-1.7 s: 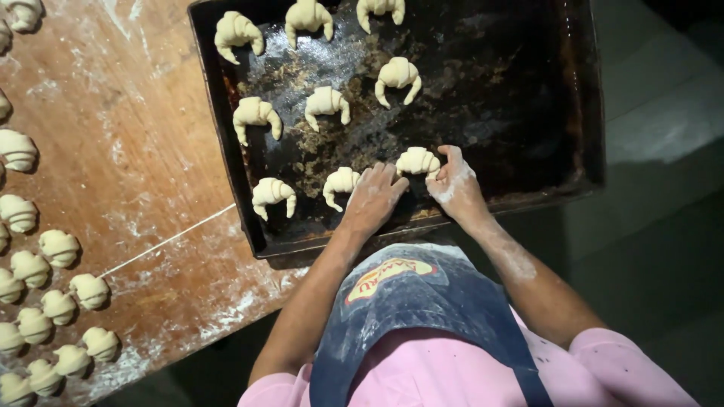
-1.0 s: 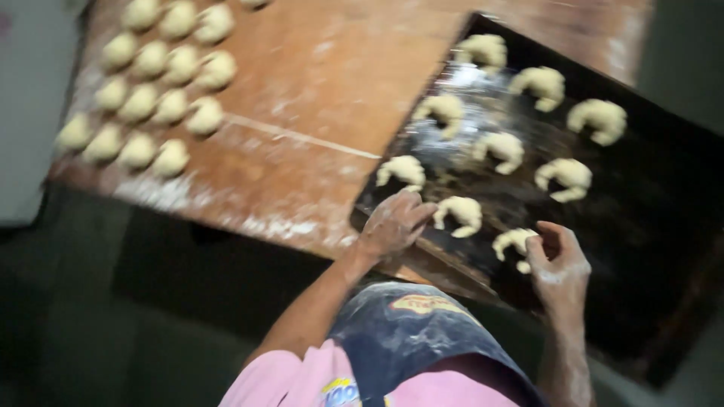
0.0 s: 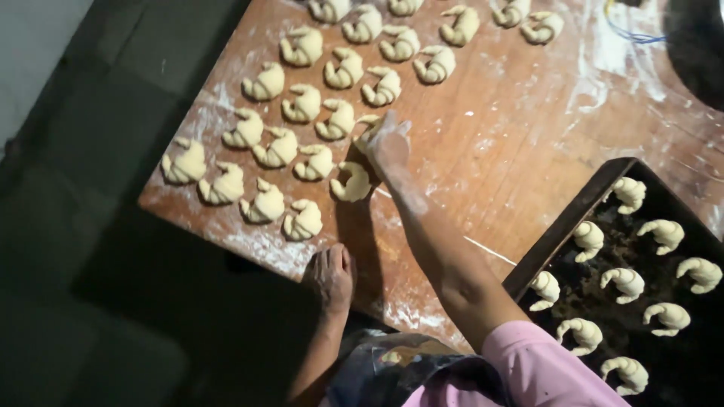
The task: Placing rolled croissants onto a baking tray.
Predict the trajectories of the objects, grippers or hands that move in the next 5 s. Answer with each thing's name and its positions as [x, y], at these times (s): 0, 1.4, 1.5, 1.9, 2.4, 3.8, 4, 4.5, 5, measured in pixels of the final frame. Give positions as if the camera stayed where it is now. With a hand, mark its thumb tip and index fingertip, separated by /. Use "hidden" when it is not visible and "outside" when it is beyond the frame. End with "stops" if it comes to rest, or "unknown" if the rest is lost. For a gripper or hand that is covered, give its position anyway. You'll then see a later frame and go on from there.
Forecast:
rolled raw croissant: [369, 130] outside outside outside outside stops
rolled raw croissant: [460, 24] [460, 24] [460, 24] [460, 24] [460, 24] [454, 16] [452, 15] [565, 133] [719, 403]
left hand: [344, 248]/[342, 247] outside outside outside outside [407, 221]/[405, 217] [403, 229]/[401, 221] [417, 224]/[414, 222] [528, 258]/[532, 245]
right hand: [366, 128]/[392, 114] outside outside outside outside [446, 16]/[472, 15] [447, 15]/[468, 3] [568, 137]/[584, 119] outside

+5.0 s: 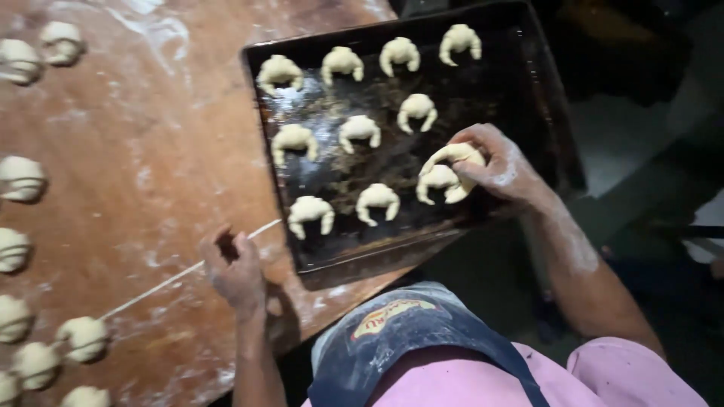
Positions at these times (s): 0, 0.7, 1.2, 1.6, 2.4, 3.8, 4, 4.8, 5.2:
rolled raw croissant: [456, 162] [467, 103] [470, 94] [471, 91] [478, 91] stops
rolled raw croissant: [84, 338] [84, 338] [84, 338] [84, 338] [84, 338] [404, 192] [478, 177] [508, 159] [509, 160]
left hand: [236, 237]/[221, 229] [466, 156]/[455, 132] [465, 111]/[467, 107] [466, 109]/[467, 104] [227, 290]/[215, 285] [397, 213]/[382, 189] [477, 182]/[473, 157] [500, 169]/[492, 156] [496, 170]/[488, 155]
right hand: [455, 168]/[454, 148] [476, 105]/[458, 90] [480, 110]/[493, 83] [482, 103]/[491, 80] [357, 193]/[350, 176] [410, 204]/[403, 175] [487, 186]/[470, 167] [516, 168]/[522, 139] [516, 169]/[522, 148]

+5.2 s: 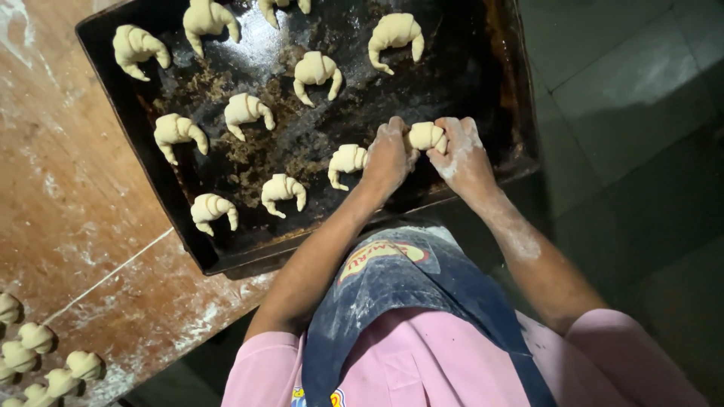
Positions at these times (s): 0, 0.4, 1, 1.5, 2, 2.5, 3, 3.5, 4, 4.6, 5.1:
rolled raw croissant: [396, 33] [398, 31] [398, 52] [394, 58] stops
rolled raw croissant: [427, 137] [412, 147] stops
rolled raw croissant: [317, 71] [317, 71] [317, 71] [310, 75] [307, 88] [300, 90] stops
rolled raw croissant: [247, 111] [247, 111] [247, 111] [247, 111] [247, 111] [239, 113] [235, 116] stops
rolled raw croissant: [208, 19] [208, 19] [208, 19] [208, 19] [208, 19] hidden hidden hidden hidden [206, 21] [203, 37]
left hand: [414, 149]/[403, 129] [386, 65]/[364, 36] [386, 67]/[374, 47] [300, 93]/[278, 69] [302, 105]/[283, 84] [237, 129]/[214, 104] [233, 135]/[209, 110] [266, 205]/[251, 190] [254, 218]/[240, 202] [205, 48]/[175, 18] [204, 53]/[181, 29]
right hand: [432, 152]/[439, 123] [414, 53]/[425, 16] [407, 62]/[402, 34] [310, 96]/[296, 48] [312, 95]/[292, 66] [243, 140]/[217, 99] [242, 133]/[217, 104] [275, 209]/[259, 181] [267, 226]/[249, 184] [214, 46]/outside [195, 54]/[180, 13]

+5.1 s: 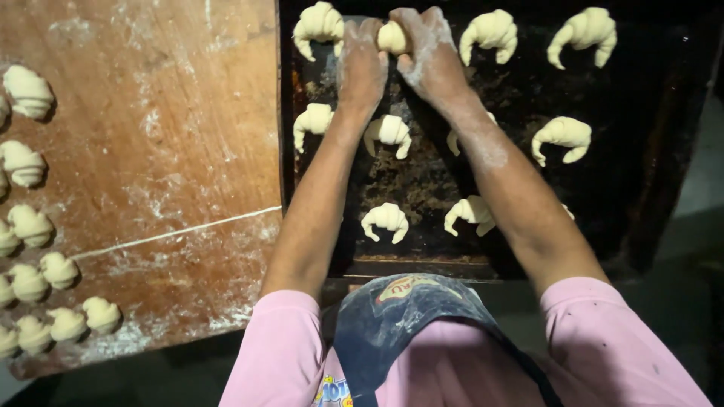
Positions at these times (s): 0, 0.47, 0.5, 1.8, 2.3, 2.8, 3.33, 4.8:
rolled raw croissant: [585, 31] [585, 31] [585, 31] [585, 31] hidden hidden hidden [570, 53]
rolled raw croissant: [563, 133] [563, 133] [563, 133] [563, 133] [563, 133] [563, 133] [571, 135] [552, 148]
rolled raw croissant: [490, 32] [490, 30] [489, 29] [479, 49] stops
left hand: [383, 52]/[375, 21] [461, 53]/[448, 21] [469, 51]/[455, 19] [459, 131]/[464, 109] [468, 234]/[468, 200] [464, 229]/[467, 208] [557, 157]/[560, 120] [554, 52]/[542, 38]
right hand: [387, 56]/[399, 13] [500, 47]/[519, 4] [499, 50]/[520, 3] [478, 143]/[486, 105] [481, 236]/[495, 192] [480, 232]/[484, 203] [571, 155]/[608, 118] [580, 57]/[584, 60]

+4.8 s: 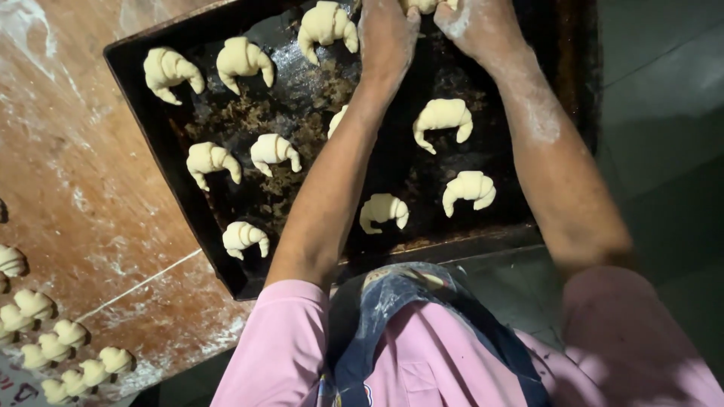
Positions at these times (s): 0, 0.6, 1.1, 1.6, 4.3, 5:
rolled raw croissant: [427, 5] [413, 20] stops
rolled raw croissant: [468, 189] [474, 187] [467, 196] [448, 221] [455, 209] [455, 209]
rolled raw croissant: [70, 332] [70, 332] [70, 332] [70, 332] outside outside
left hand: [416, 6]/outside [457, 203]/[448, 173] [453, 210]/[453, 190] [392, 265]/[383, 246] unknown
right hand: [445, 3]/[450, 5] [477, 204]/[483, 159] [474, 219]/[471, 187] [459, 253]/[451, 227] [512, 3]/outside outside

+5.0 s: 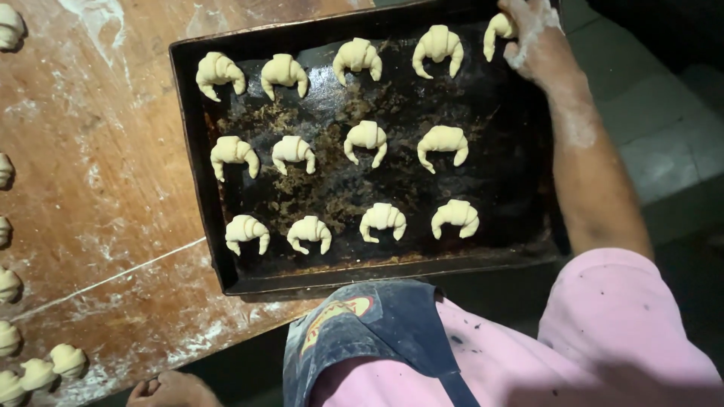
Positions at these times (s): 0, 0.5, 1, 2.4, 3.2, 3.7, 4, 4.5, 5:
rolled raw croissant: [499, 31] [493, 45] [505, 35] hidden [516, 38] stops
rolled raw croissant: [68, 360] [68, 360] [68, 360] [55, 364] [66, 348] [503, 195] [519, 126] [541, 119] [539, 119]
right hand: [514, 43]/[506, 7] [510, 52]/[497, 21] [520, 51]/[536, 22] [65, 359]/[71, 333] [89, 347]/[82, 324] [496, 202]/[499, 172] [525, 140]/[509, 113] [530, 151]/[562, 113] [534, 146]/[561, 116]

